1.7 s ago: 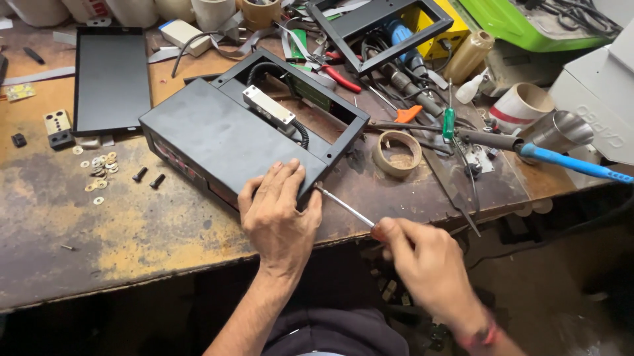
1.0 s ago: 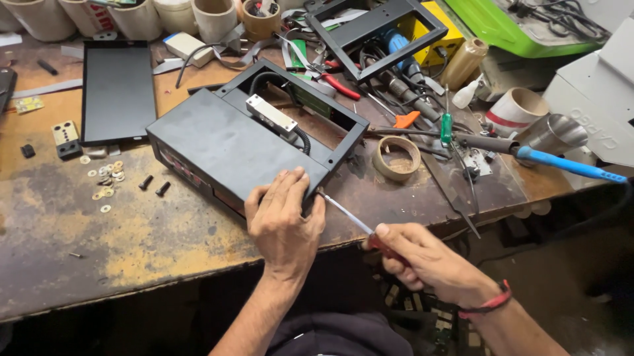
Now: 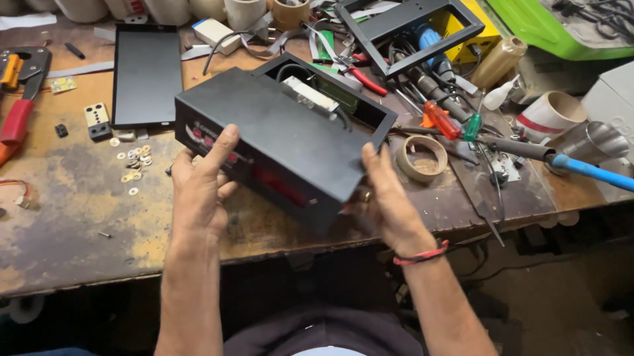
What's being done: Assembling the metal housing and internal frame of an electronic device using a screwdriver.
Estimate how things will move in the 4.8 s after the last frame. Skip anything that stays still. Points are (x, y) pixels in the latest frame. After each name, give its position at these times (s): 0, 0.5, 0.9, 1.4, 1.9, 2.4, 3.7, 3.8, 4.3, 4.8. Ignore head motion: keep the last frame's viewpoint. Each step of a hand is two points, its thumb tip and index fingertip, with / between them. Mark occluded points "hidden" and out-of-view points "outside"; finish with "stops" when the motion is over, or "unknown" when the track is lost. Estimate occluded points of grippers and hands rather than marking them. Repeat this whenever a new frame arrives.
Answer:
black metal device housing with display: (285, 136) (315, 180) (302, 163) (299, 192) (298, 158) (292, 156) stops
small white spacer block: hidden hidden outside outside outside outside (121, 152) (68, 166) hidden hidden
left hand: (234, 134)/(221, 138) (250, 244)/(268, 235) (236, 222)/(264, 222) (247, 270)/(266, 273) (246, 227)/(274, 244) outside (110, 146)/(116, 137) (56, 147)/(57, 148) (0, 156)/outside outside
right hand: (365, 152)/(365, 146) (397, 161)/(385, 139) (379, 143)/(372, 132) (386, 167)/(376, 143) (378, 137)/(368, 138) (389, 146)/(367, 155) (395, 150)/(374, 163) stops

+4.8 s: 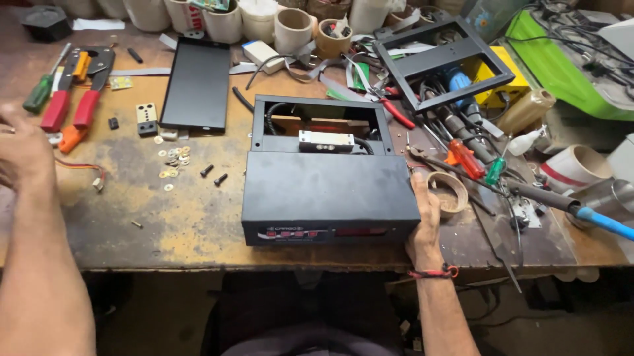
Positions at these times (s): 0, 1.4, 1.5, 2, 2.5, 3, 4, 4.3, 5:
black metal frame with crossbar: (442, 62) (442, 62) (442, 62) (442, 62) (442, 62) (455, 52) (361, 110) (365, 109) (368, 105)
black bolt: (206, 171) hidden hidden hidden hidden hidden (212, 171) (218, 150) (391, 221)
left hand: (16, 116)/(29, 129) (304, 149)/(304, 134) (305, 148)/(305, 126) (304, 149)/(305, 134) (307, 147)/(306, 126) (321, 155)/(308, 115) (214, 173)/(212, 167) (220, 154)/(217, 146) (380, 229)/(386, 214)
right hand: (423, 178)/(401, 190) (420, 181)/(397, 192) (421, 182)/(398, 194) (417, 182)/(398, 195) (423, 115)/(433, 115) (464, 72)/(465, 77) (390, 155)/(393, 134) (385, 156)/(391, 141) (396, 225)/(388, 211)

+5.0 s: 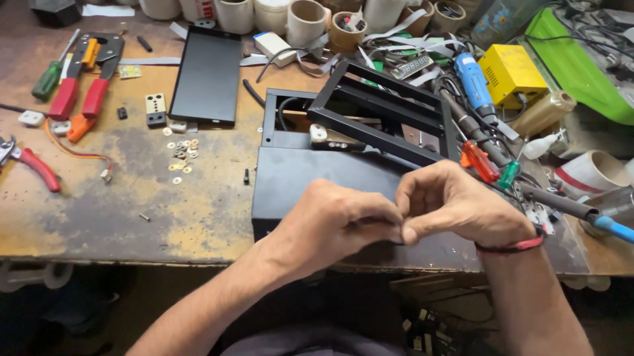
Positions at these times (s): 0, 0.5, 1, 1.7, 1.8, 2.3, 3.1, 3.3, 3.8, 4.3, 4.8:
black metal frame with crossbar: (384, 107) (387, 110) (393, 90) (341, 132) (342, 131) (339, 135) (341, 138) (339, 140) (341, 170) (339, 132) (336, 134)
left hand: (391, 235)/(398, 220) (336, 82)/(324, 82) (329, 89)/(327, 77) (278, 148)/(281, 131) (279, 148)/(282, 129) (279, 147)/(279, 127) (281, 149)/(277, 121) (280, 151)/(278, 119) (280, 194)/(266, 154) (281, 148)/(278, 119) (280, 149)/(276, 122)
right hand: (406, 230)/(397, 215) (456, 123)/(445, 126) (475, 108)/(462, 107) (431, 127)/(420, 123) (428, 127)/(417, 124) (426, 131)/(416, 126) (421, 126)/(410, 123) (420, 124)/(411, 119) (439, 149)/(426, 146) (426, 113)/(417, 109) (420, 115)/(411, 112)

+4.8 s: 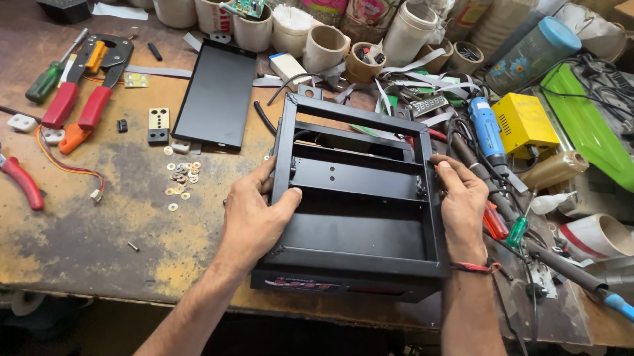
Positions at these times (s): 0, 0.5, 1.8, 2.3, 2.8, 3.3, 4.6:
left hand: (293, 192)/(291, 158) (291, 194)/(271, 138) (291, 190)/(274, 137) stops
right hand: (443, 164)/(433, 158) (454, 147)/(446, 139) (340, 170)/(332, 164) (333, 172)/(338, 165) (328, 171)/(347, 172) (318, 161)/(361, 176) (322, 161)/(342, 158)

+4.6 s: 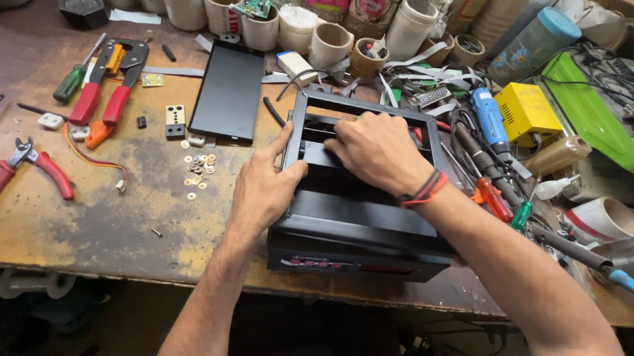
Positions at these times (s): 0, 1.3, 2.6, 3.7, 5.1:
black bolt: hidden hidden (245, 192) hidden (338, 154)
left hand: (301, 168)/(285, 122) (301, 169)/(286, 121) (215, 166)/(195, 134) (334, 307)/(338, 310) (307, 141)/(309, 124)
right hand: (327, 144)/(346, 141) (326, 142)/(355, 149) (358, 154)/(377, 143) (356, 331)/(355, 314) (346, 154)/(337, 148)

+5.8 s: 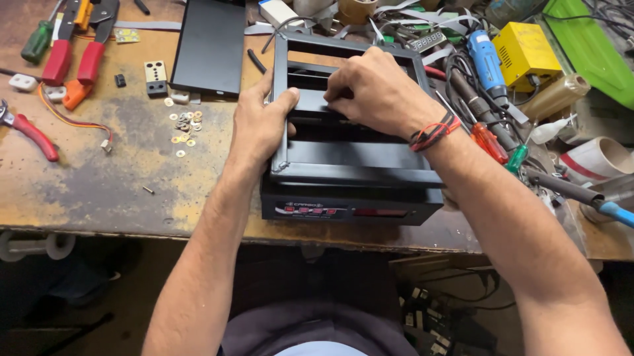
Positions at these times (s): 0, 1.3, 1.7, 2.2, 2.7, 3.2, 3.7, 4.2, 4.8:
right hand: (337, 100)/(330, 94) (329, 97)/(340, 94) (331, 101)/(345, 100) (329, 102)/(345, 100) (328, 100)/(346, 100) (326, 103)/(343, 103) (311, 88)/(341, 93) (324, 103)/(344, 105) (327, 89)/(337, 88)

